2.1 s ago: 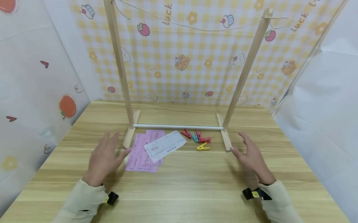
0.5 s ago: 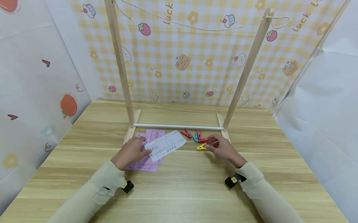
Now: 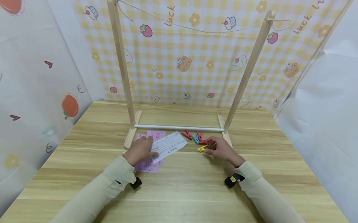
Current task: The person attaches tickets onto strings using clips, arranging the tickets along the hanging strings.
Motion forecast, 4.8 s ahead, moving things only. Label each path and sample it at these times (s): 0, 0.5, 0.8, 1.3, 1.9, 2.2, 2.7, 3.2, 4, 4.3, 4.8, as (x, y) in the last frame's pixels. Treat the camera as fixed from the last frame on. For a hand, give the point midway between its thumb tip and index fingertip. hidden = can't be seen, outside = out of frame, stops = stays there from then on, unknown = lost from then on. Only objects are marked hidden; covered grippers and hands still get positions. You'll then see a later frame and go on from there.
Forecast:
white paper ticket: (167, 147) (167, 147) (167, 148) (167, 148) (164, 149) (165, 148) (164, 144) (165, 140) (164, 130) (164, 125) (165, 120)
yellow clothespin: (203, 149) (203, 149) (203, 149) (203, 149) (203, 145) (203, 144) (201, 142) (201, 140) (201, 133) (199, 128) (198, 122)
left hand: (152, 150) (152, 153) (152, 154) (152, 152) (152, 148) (152, 147) (152, 142) (151, 139) (149, 129) (148, 125) (148, 120)
right hand: (203, 148) (203, 149) (203, 150) (204, 152) (203, 149) (203, 147) (201, 142) (200, 139) (197, 130) (196, 126) (194, 119)

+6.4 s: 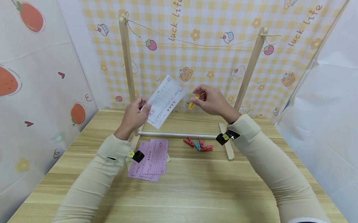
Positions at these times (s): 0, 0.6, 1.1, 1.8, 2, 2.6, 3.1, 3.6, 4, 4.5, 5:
white paper ticket: (164, 102) (162, 91) (160, 83) (158, 71) (155, 68) (152, 61) stops
yellow clothespin: (194, 102) (192, 90) (189, 80) (183, 63) (181, 57) (177, 35) (169, 26) (166, 25) (163, 27) (158, 31) (157, 31)
left hand: (147, 105) (144, 95) (141, 88) (138, 79) (137, 77) (136, 71) stops
right hand: (191, 97) (189, 84) (185, 76) (180, 57) (179, 49) (174, 25) (173, 17) (172, 14) (167, 15) (162, 19) (160, 23)

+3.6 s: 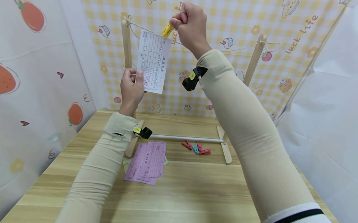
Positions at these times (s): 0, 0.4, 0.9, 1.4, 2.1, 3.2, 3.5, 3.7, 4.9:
white paper ticket: (153, 62) (154, 62) (153, 62) (152, 62) (153, 63) (153, 68) (154, 69) (155, 71) (160, 70)
yellow clothespin: (169, 28) (165, 30) (161, 34) (159, 35) (161, 33) (162, 41) stops
left hand: (138, 71) (137, 71) (138, 71) (137, 71) (138, 72) (138, 76) (138, 77) (139, 77) (142, 92)
right hand: (175, 19) (170, 19) (165, 23) (163, 26) (158, 26) (164, 27) (170, 28) (176, 31) (202, 71)

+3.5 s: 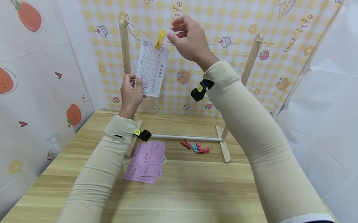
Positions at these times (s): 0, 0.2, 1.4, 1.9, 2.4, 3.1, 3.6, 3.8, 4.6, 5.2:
left hand: (136, 76) (137, 77) (140, 92) (143, 102) (146, 112) (147, 124) (148, 131) (148, 133) (149, 143) (150, 152)
right hand: (167, 28) (173, 31) (199, 70) (206, 87) (207, 100) (207, 114) (206, 124) (205, 128) (204, 140) (205, 144)

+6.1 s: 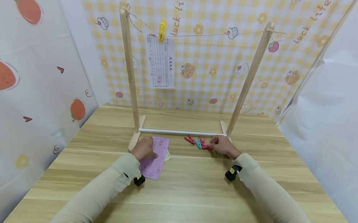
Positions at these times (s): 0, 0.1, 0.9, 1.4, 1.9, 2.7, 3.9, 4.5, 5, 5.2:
pink paper ticket: (156, 155) (156, 155) (155, 154) (156, 153) (157, 152) (158, 149) (160, 145) (162, 141) (163, 138) (164, 137)
red clothespin: (208, 146) (207, 146) (207, 147) (208, 147) (208, 147) (209, 146) (210, 142) (208, 137) (207, 135) (207, 134)
left hand: (152, 153) (153, 154) (151, 151) (151, 150) (152, 150) (152, 145) (157, 139) (159, 136) (161, 132) (161, 131)
right hand: (208, 145) (208, 145) (209, 148) (209, 148) (210, 148) (210, 144) (209, 140) (207, 136) (206, 133) (206, 132)

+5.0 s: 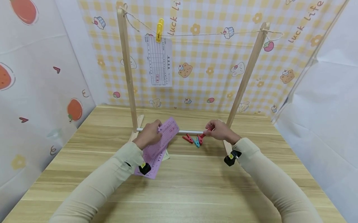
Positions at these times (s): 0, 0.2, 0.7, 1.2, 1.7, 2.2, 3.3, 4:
pink paper ticket: (161, 138) (162, 136) (165, 130) (165, 125) (166, 121) (168, 118) (173, 106) (175, 98)
red clothespin: (205, 133) (205, 133) (205, 129) (204, 126) (204, 123) (203, 120) (202, 113) (201, 107)
left hand: (159, 132) (159, 130) (161, 126) (162, 122) (162, 117) (162, 114) (166, 104) (168, 96)
right hand: (204, 131) (204, 130) (203, 127) (202, 125) (202, 121) (202, 118) (200, 110) (199, 103)

